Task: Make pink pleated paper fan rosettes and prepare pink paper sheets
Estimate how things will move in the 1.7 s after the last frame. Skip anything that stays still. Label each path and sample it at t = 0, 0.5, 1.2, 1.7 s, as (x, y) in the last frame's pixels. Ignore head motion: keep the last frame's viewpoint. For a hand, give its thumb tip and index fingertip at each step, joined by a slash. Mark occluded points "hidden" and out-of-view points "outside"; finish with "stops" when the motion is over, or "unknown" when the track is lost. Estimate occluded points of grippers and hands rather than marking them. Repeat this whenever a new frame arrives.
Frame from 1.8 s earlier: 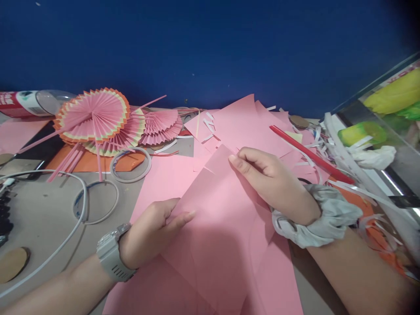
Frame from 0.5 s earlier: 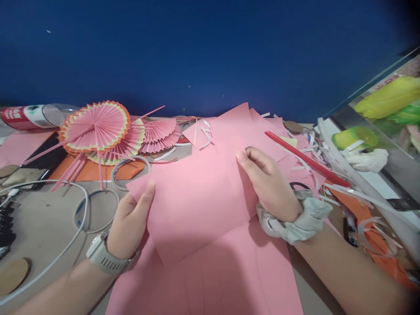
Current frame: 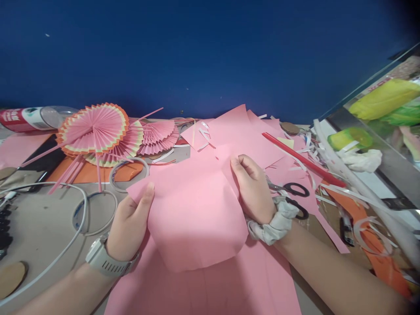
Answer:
small pink paper sheet: (192, 208) (184, 199) (191, 205) hidden
pink paper offcut strip: (230, 173) (235, 174) (246, 189) (234, 157)
left hand: (155, 189)/(156, 207) (152, 187)/(162, 188) (159, 191)/(163, 191) unknown
right hand: (233, 158)/(239, 174) (232, 157)/(239, 172) (249, 169)/(258, 188) (240, 175)/(242, 185)

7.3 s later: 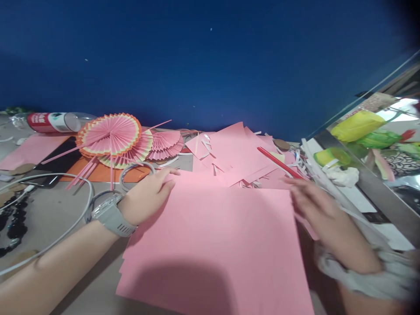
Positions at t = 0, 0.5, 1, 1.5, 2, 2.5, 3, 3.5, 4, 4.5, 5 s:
large pink paper sheet: (220, 247) (216, 249) (216, 250) (214, 249) (227, 255) (229, 256) (225, 258) (225, 258) (225, 255) (225, 255) (227, 251)
left hand: (174, 179)/(179, 173) (175, 189)/(176, 184) (176, 189)/(176, 185) (179, 196)/(180, 189) (187, 203)/(189, 196) stops

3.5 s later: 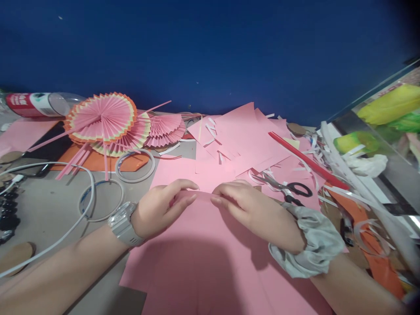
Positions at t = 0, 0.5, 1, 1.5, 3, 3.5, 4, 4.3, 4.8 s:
left hand: (192, 197)/(193, 187) (190, 196)/(191, 187) (190, 195)/(192, 188) (189, 194)/(191, 188) (200, 211)/(213, 211) (200, 211)/(210, 209) (202, 212)/(210, 212) (201, 213)/(205, 216) (200, 209)/(208, 208)
right hand: (214, 194)/(217, 206) (245, 170)/(244, 178) (242, 172)/(246, 174) (250, 163)/(237, 170) (215, 191)/(214, 216) (213, 194)/(212, 214) (214, 195)/(208, 213) (211, 196)/(206, 211) (213, 194)/(207, 210)

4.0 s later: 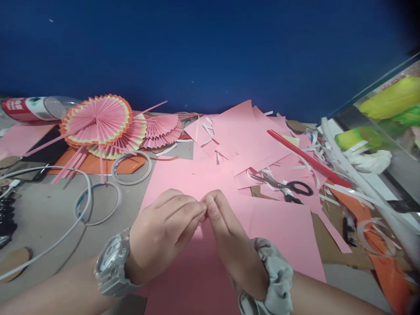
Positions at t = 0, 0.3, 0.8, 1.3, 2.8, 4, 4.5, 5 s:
large pink paper sheet: (233, 254) (233, 254) (233, 254) (233, 254) (233, 254) (230, 240) (227, 170) (239, 191)
left hand: (198, 215)/(206, 214) (197, 215)/(201, 219) (196, 211)/(204, 211) (198, 211)/(204, 210) (198, 210)/(195, 213) (147, 165)/(181, 174) (181, 181)/(178, 194) (182, 183)/(185, 185)
right hand: (209, 197)/(204, 215) (207, 198)/(202, 213) (209, 196)/(203, 212) (208, 196)/(203, 210) (211, 196)/(202, 211) (247, 187)/(261, 193) (281, 144)/(287, 156) (278, 145)/(277, 155)

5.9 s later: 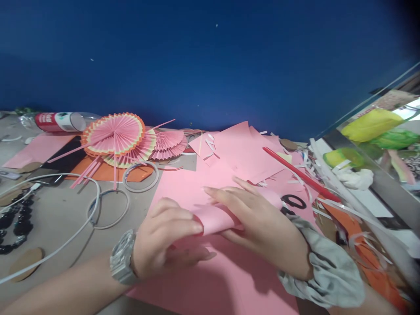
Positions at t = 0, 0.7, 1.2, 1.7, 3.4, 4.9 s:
large pink paper sheet: (226, 217) (224, 258) (217, 263) (216, 261) (229, 262) (233, 237)
left hand: (207, 247)/(203, 226) (206, 220)/(206, 219) (209, 223)/(198, 233) (206, 226)/(192, 234) (205, 215)/(195, 236) (184, 190)/(180, 203)
right hand: (217, 225)/(205, 190) (222, 233)/(214, 195) (210, 218)/(223, 224) (210, 211)/(216, 222) (222, 193)/(227, 204) (240, 196)/(231, 177)

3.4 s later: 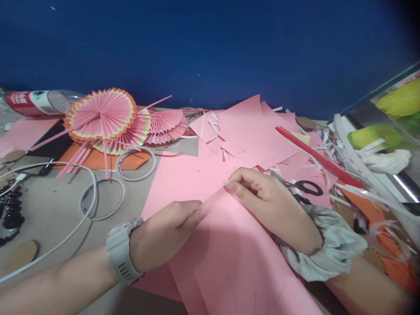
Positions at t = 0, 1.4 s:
large pink paper sheet: (236, 258) (241, 230)
left hand: (209, 206)/(198, 229) (183, 179)/(180, 193)
right hand: (229, 182)/(234, 193) (251, 185)/(239, 162)

